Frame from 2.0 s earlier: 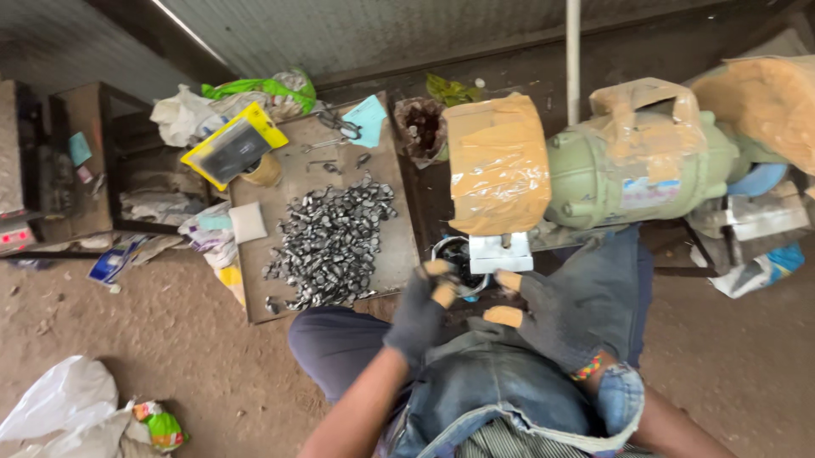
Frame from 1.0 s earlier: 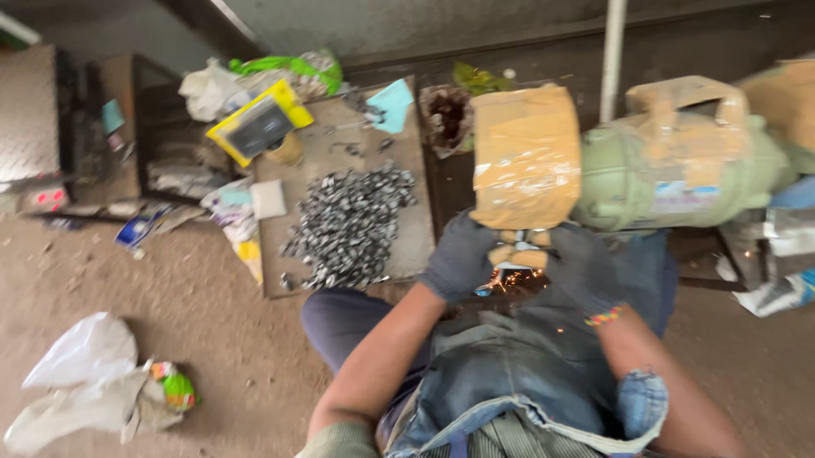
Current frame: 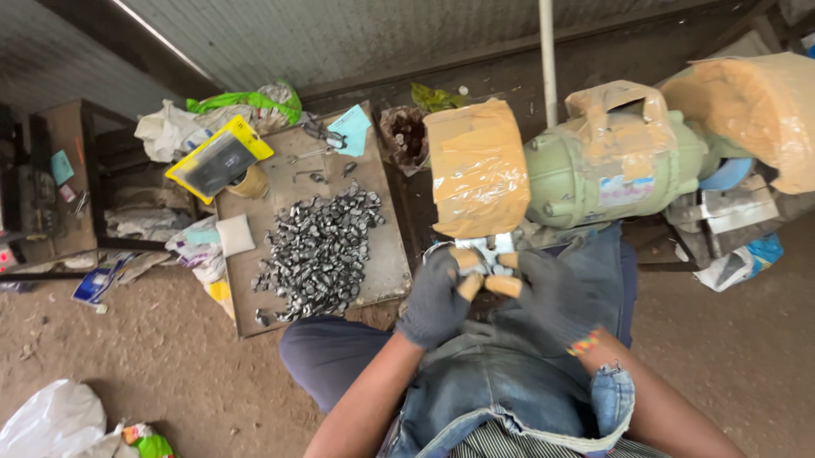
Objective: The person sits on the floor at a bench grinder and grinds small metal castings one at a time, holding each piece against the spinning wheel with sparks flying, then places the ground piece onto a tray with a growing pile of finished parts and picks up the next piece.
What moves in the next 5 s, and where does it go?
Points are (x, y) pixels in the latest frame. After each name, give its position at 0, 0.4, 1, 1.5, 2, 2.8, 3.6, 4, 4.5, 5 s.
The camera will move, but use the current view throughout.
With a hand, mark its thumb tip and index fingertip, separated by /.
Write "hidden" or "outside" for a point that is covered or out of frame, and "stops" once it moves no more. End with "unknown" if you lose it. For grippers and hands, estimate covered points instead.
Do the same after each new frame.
pile of small metal castings: (318, 252) (318, 252) (318, 252) (318, 252) (318, 252) (318, 252) (294, 244) (300, 238) (313, 242) (311, 253)
small metal casting: (492, 268) (493, 252) (479, 297) hidden hidden hidden hidden hidden hidden hidden
small metal casting: hidden hidden hidden hidden (421, 291) (492, 251) hidden hidden hidden hidden
left hand: (481, 276)/(475, 261) (481, 254)/(480, 241) (458, 319)/(463, 300) (357, 266)/(349, 255) (425, 295)/(419, 287) (480, 256)/(479, 244) (390, 191)/(356, 157) (386, 177)/(369, 155) (355, 162)/(326, 149) (384, 219)/(368, 197)
right hand: (497, 289)/(501, 268) (492, 265)/(499, 243) (492, 309)/(496, 290) (486, 311)/(494, 296) (480, 314)/(474, 302) (498, 261)/(497, 242) (490, 309)/(496, 294) (508, 294)/(516, 280) (507, 291)/(516, 279) (508, 300)/(516, 287)

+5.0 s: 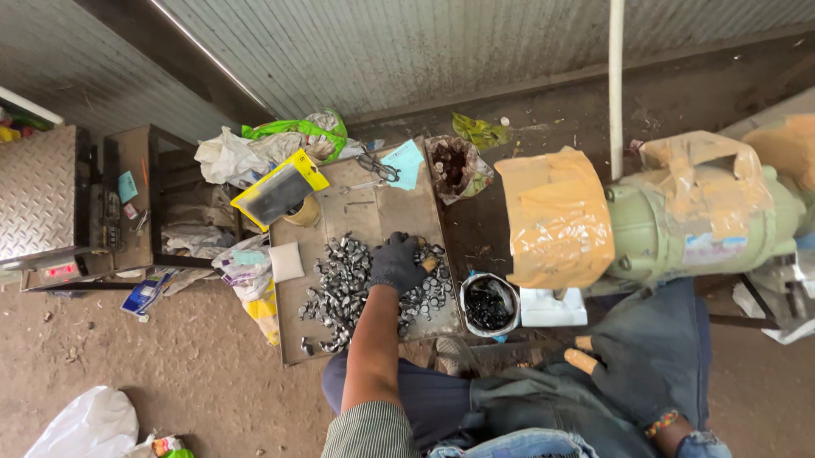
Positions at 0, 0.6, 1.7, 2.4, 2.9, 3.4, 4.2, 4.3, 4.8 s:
pile of small metal castings: (363, 290) (390, 307) (394, 312) (369, 316) (361, 307) (379, 297) stops
left hand: (438, 260)/(422, 237) (384, 252)/(342, 228) (405, 275)/(399, 257) (414, 305)/(417, 287) (372, 270)/(367, 253) (343, 301)/(373, 297) (526, 306)/(530, 291) (526, 303)/(533, 287) (521, 321)/(525, 303)
right hand: (571, 356)/(577, 341) (570, 368)/(577, 351) (562, 361)/(572, 345) (443, 344)/(447, 305) (394, 279)/(389, 278) (523, 376)/(516, 350) (560, 317)/(572, 300) stops

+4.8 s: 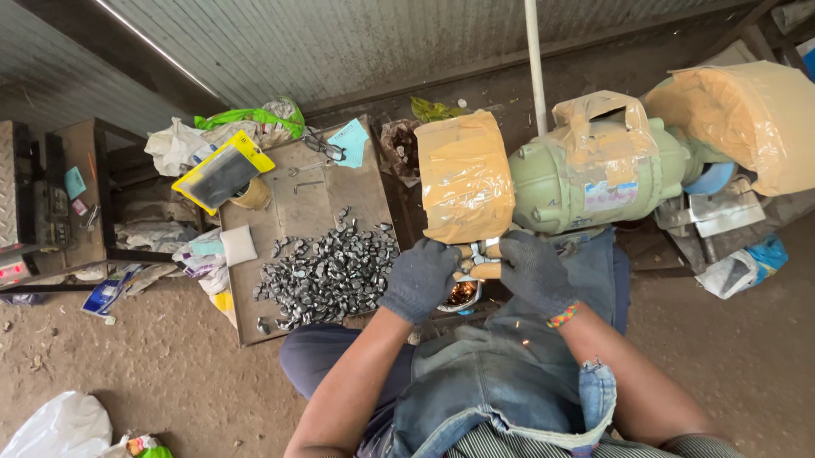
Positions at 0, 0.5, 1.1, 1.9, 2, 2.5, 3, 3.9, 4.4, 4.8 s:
handful of small metal castings: hidden (439, 317) (459, 311) hidden hidden hidden hidden (443, 311) (444, 318) (444, 324)
small metal casting: hidden hidden hidden hidden hidden hidden hidden (462, 314) (486, 278) hidden
left hand: (450, 278)/(453, 261) (417, 294)/(446, 283) (454, 310)/(462, 286) (473, 276)/(459, 255) (473, 274)/(459, 254) (458, 261)/(464, 247) (463, 280)/(466, 265) (450, 321)/(450, 293) (459, 295)/(446, 280) (459, 274)/(445, 259)
right hand: (484, 269)/(488, 253) (464, 330)/(467, 298) (467, 332)/(468, 311) (500, 297)/(486, 274) (498, 294)/(487, 274) (491, 275)/(488, 254) (487, 279)/(482, 261) (450, 328)/(435, 311) (502, 289)/(489, 278) (504, 278)/(504, 274)

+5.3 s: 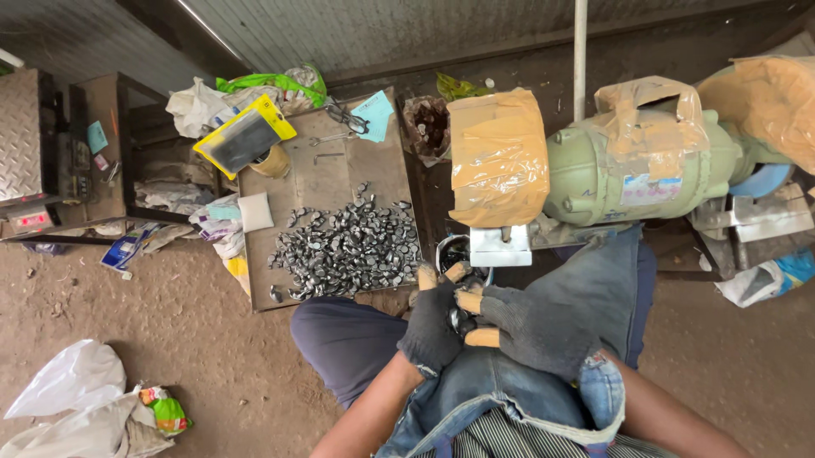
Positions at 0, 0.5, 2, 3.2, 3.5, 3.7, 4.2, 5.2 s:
handful of small metal castings: (460, 317) (480, 316) hidden (466, 301) hidden hidden hidden (455, 310)
small metal casting: hidden (486, 287) (506, 241) hidden hidden hidden hidden hidden
small metal casting: hidden hidden hidden hidden (511, 271) (511, 278) (509, 248) hidden
left hand: (454, 290)/(486, 277) (465, 295)/(475, 273) (494, 248)/(487, 233) (450, 281)/(469, 266) (494, 289)/(505, 273) (495, 279)/(507, 274) (497, 253)/(490, 221) (435, 276)/(461, 284)
right hand: (472, 342)/(460, 297) (487, 304)/(482, 277) (508, 251)/(512, 234) (477, 315)/(470, 285) (512, 287)/(509, 263) (510, 298)/(509, 270) (510, 265)/(522, 245) (483, 317)/(482, 293)

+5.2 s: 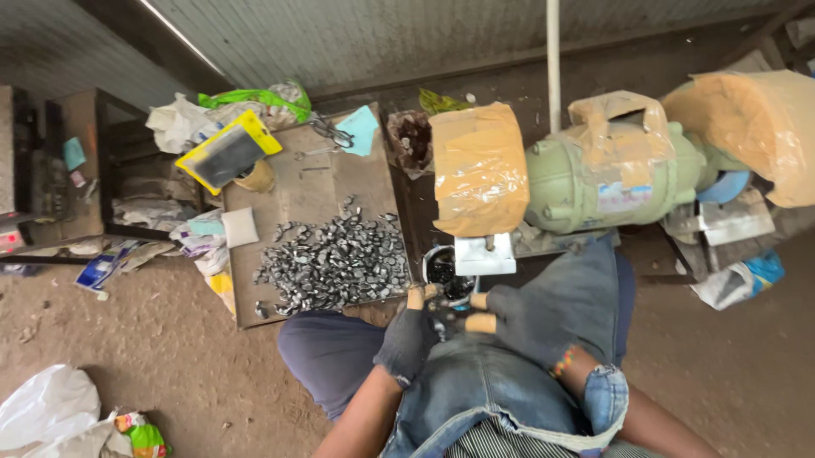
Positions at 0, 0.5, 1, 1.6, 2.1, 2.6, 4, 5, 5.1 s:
small metal casting: hidden (490, 280) (492, 251) (486, 250) hidden hidden hidden hidden hidden
left hand: (422, 287)/(447, 294) (454, 273)/(455, 252) (480, 253)/(478, 239) (471, 262)/(471, 247) (370, 250)/(374, 229) (463, 305)/(476, 295) (409, 273)/(409, 256) (480, 260)/(468, 231) (479, 255)/(471, 231)
right hand: (470, 326)/(468, 302) (491, 304)/(488, 288) (487, 264)/(496, 244) (485, 265)/(496, 245) (473, 315)/(479, 303) (487, 306)/(472, 301) (473, 311)/(480, 295) (493, 275)/(501, 253) (492, 269)/(498, 252)

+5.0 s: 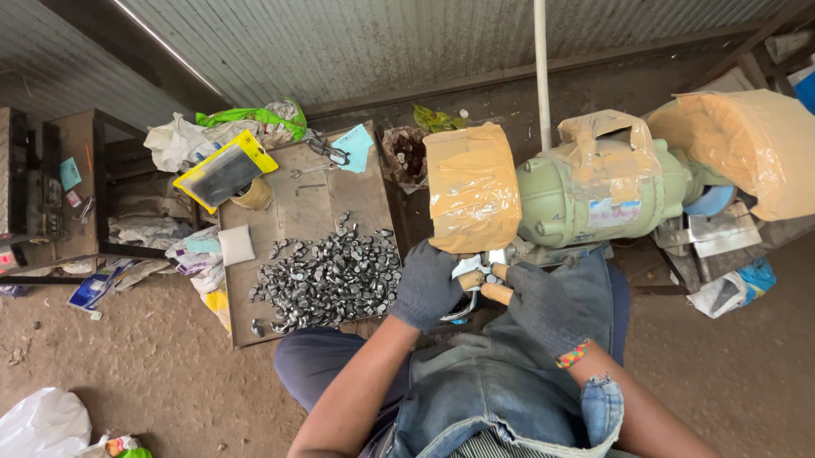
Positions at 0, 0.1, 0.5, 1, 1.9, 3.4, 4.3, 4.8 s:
small metal casting: hidden hidden hidden hidden hidden (457, 306) (487, 268) (477, 314)
left hand: (476, 277)/(463, 248) (475, 272)/(466, 248) (466, 269)/(462, 259) (392, 284)/(395, 269) (476, 281)/(466, 259) (446, 319)/(444, 291) (473, 272)/(473, 260) (460, 322)/(470, 304)
right hand: (489, 292)/(496, 270) (488, 285)/(493, 268) (482, 276)/(485, 258) (469, 328)/(475, 311) (491, 288)/(499, 269) (466, 329)/(459, 316) (487, 280)/(493, 261) (481, 324)/(486, 303)

